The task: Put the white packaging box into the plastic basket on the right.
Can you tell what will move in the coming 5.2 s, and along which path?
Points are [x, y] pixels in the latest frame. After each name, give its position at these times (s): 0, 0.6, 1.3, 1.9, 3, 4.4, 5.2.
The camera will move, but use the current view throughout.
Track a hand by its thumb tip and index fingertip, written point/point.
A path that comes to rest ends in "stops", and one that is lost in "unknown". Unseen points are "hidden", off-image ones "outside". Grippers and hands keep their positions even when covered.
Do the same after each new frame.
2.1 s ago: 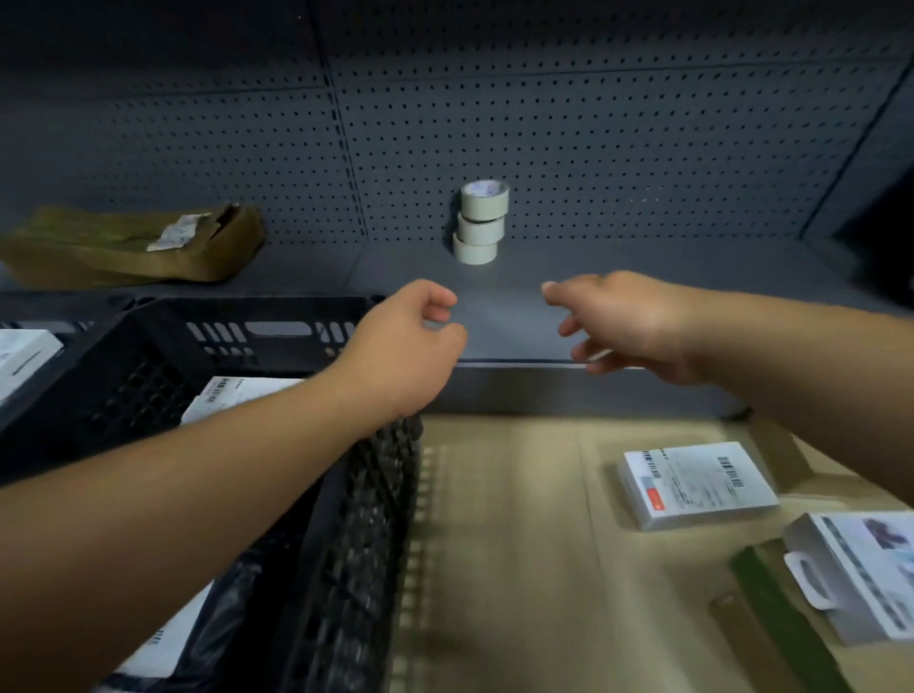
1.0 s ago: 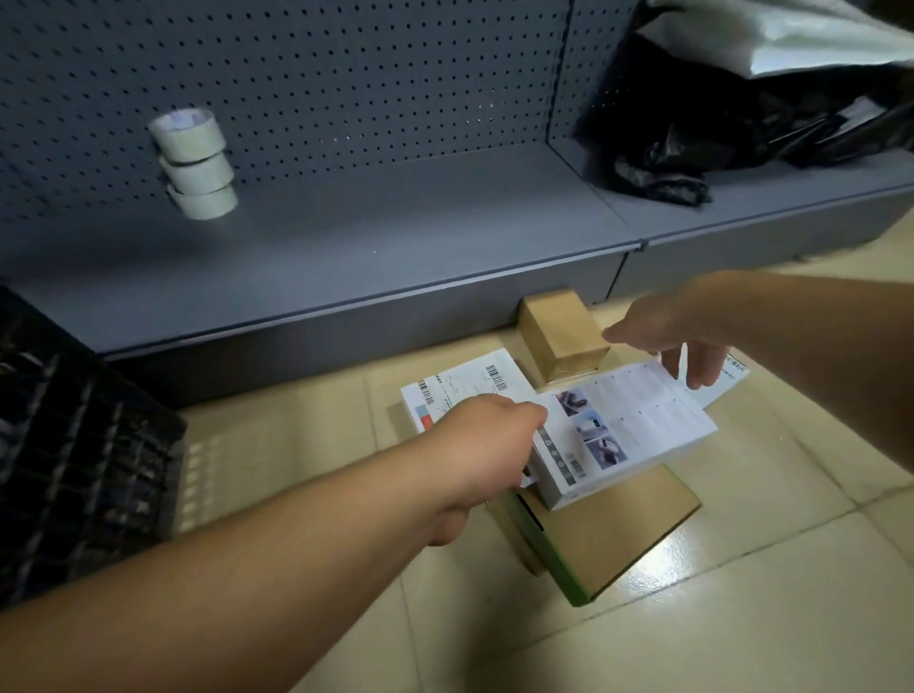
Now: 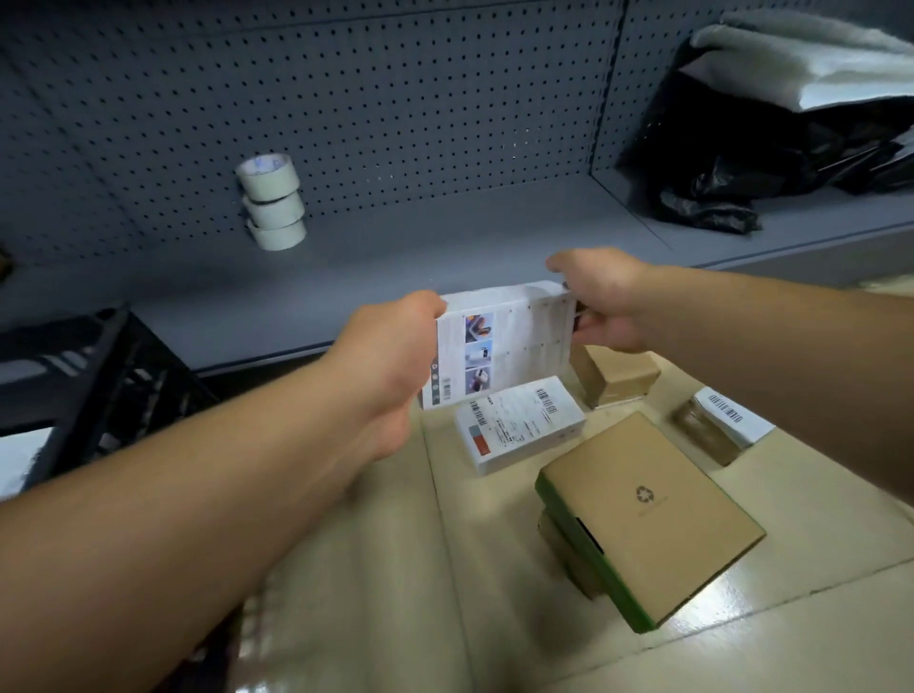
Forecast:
white packaging box with product pictures and hang tab: [500, 343] [299, 261] [2, 344] outside [23, 554] hidden hidden
left hand: [442, 315]/[456, 326] [109, 226]/[138, 227] outside outside outside [195, 333]/[186, 290] [462, 417]/[468, 433]
right hand: [547, 266]/[547, 282] [365, 212]/[364, 236] outside outside outside [419, 242]/[429, 275] [566, 340]/[578, 383]

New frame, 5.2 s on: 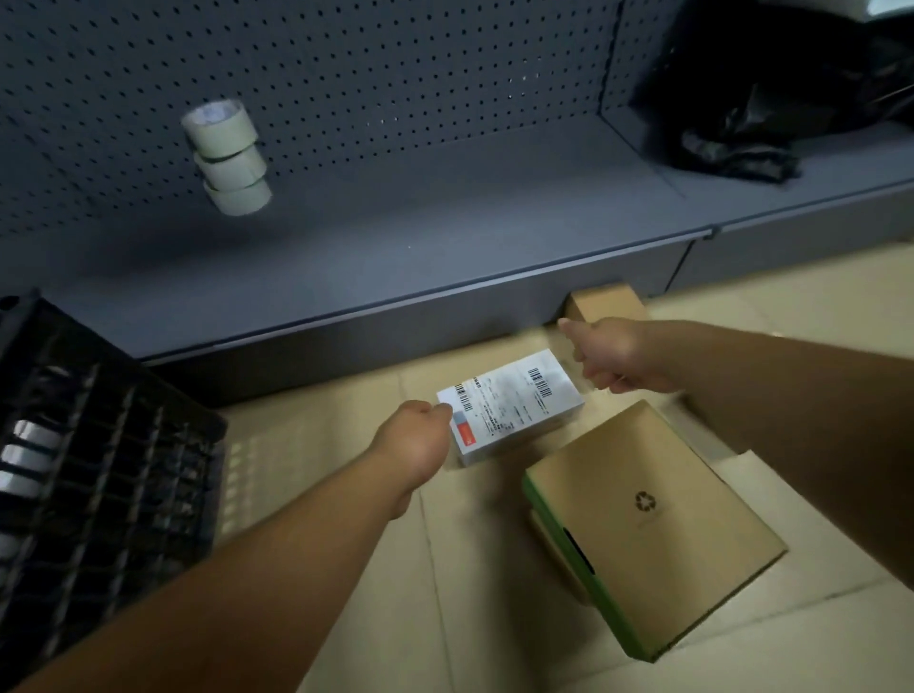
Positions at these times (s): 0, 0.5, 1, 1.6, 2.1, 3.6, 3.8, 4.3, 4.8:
white packaging box with orange mark: [510, 403] [512, 404] [495, 402] [404, 315] [107, 271] outside outside outside outside
left hand: [441, 409]/[448, 426] [447, 386]/[464, 409] [430, 378]/[463, 398] [276, 290]/[317, 311] outside outside outside outside outside
right hand: [562, 317]/[576, 365] [539, 324]/[546, 362] [521, 312]/[532, 359] [465, 219]/[458, 268] [209, 150]/[199, 216] outside outside outside outside

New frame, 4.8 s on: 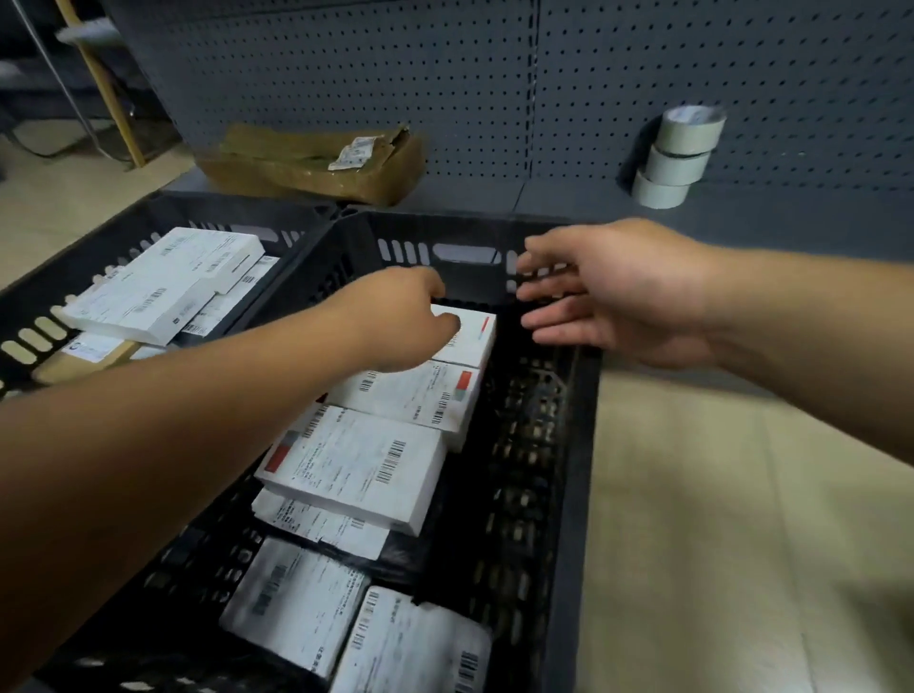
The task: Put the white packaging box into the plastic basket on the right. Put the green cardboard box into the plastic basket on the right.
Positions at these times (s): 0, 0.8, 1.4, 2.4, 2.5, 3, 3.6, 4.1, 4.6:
green-edged cardboard box: outside outside outside outside outside outside outside outside [572, 197]
left hand: [456, 314]/[441, 284] [905, 282]/[862, 299] outside outside outside outside outside [758, 203]/[741, 215] [478, 192]/[483, 191]
right hand: [524, 245]/[513, 274] outside outside outside outside outside outside outside [690, 172]/[663, 170]

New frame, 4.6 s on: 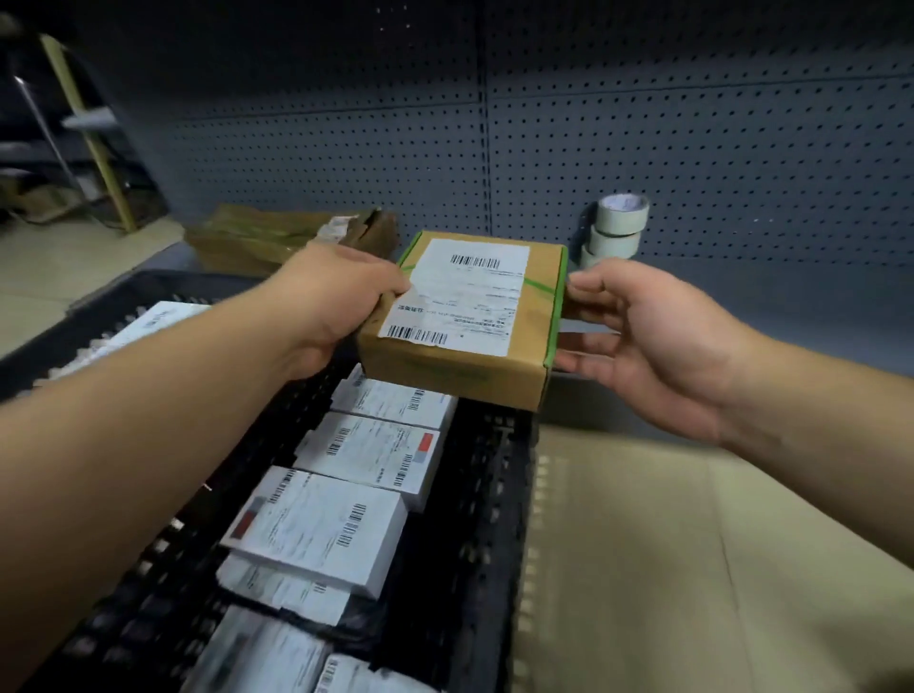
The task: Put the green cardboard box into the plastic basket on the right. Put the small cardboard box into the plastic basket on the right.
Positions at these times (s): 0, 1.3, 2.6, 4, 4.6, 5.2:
green-edged cardboard box: [466, 314] [380, 395] [357, 378] stops
small cardboard box with numbered label: outside outside outside outside outside [825, 366]
left hand: [413, 293]/[418, 291] [323, 409]/[333, 367] [581, 327]/[573, 288] outside outside [722, 295]/[745, 324]
right hand: [567, 286]/[545, 285] [373, 394]/[373, 387] [734, 289]/[694, 317] outside outside outside/[877, 312]

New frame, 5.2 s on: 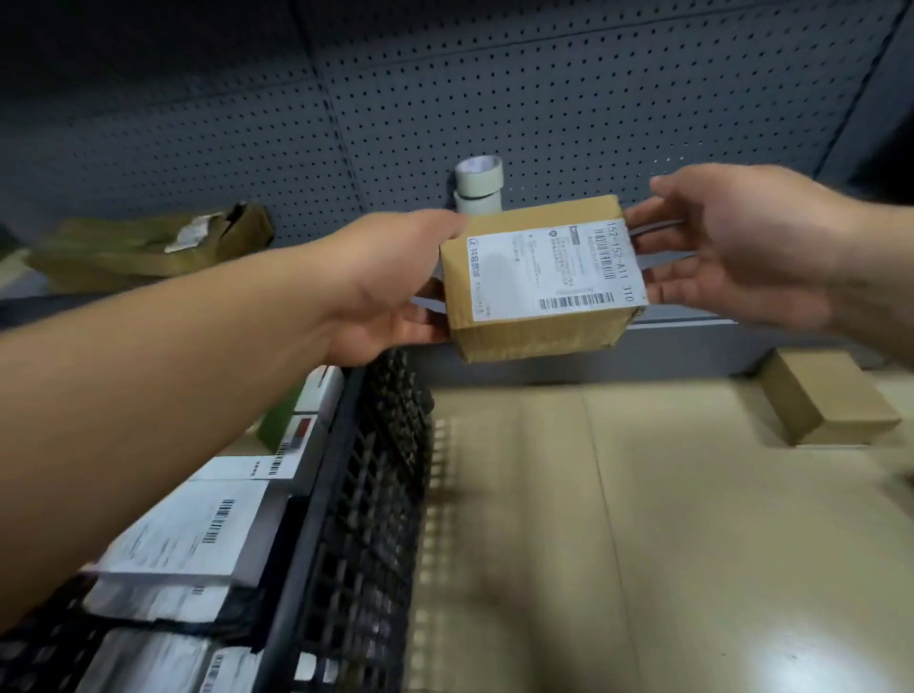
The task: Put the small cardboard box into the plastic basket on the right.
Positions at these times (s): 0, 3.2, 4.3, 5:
small cardboard box with numbered label: [543, 279] [86, 682] stops
left hand: [466, 230]/[495, 255] [113, 552]/[106, 529] [623, 344]/[588, 301] [776, 379]/[769, 396]
right hand: [653, 187]/[618, 228] [127, 561]/[148, 565] [742, 250]/[722, 294] outside

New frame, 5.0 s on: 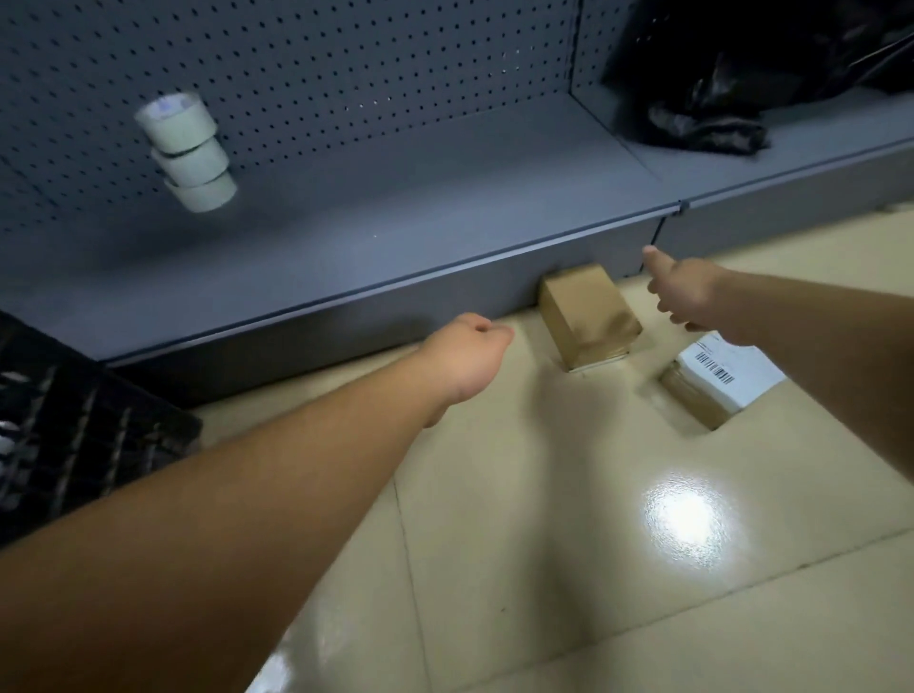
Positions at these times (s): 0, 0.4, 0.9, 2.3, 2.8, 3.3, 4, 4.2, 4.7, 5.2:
small cardboard box with full-face label: [588, 316] [588, 316] [573, 327] [248, 310] outside outside outside outside outside outside
left hand: [505, 328]/[504, 347] [571, 317]/[577, 339] [577, 336]/[569, 335] [105, 270]/[148, 277] outside outside outside outside outside outside
right hand: [647, 241]/[653, 292] [630, 258]/[625, 305] [609, 273]/[602, 302] [228, 285]/[253, 292] outside outside outside outside outside outside

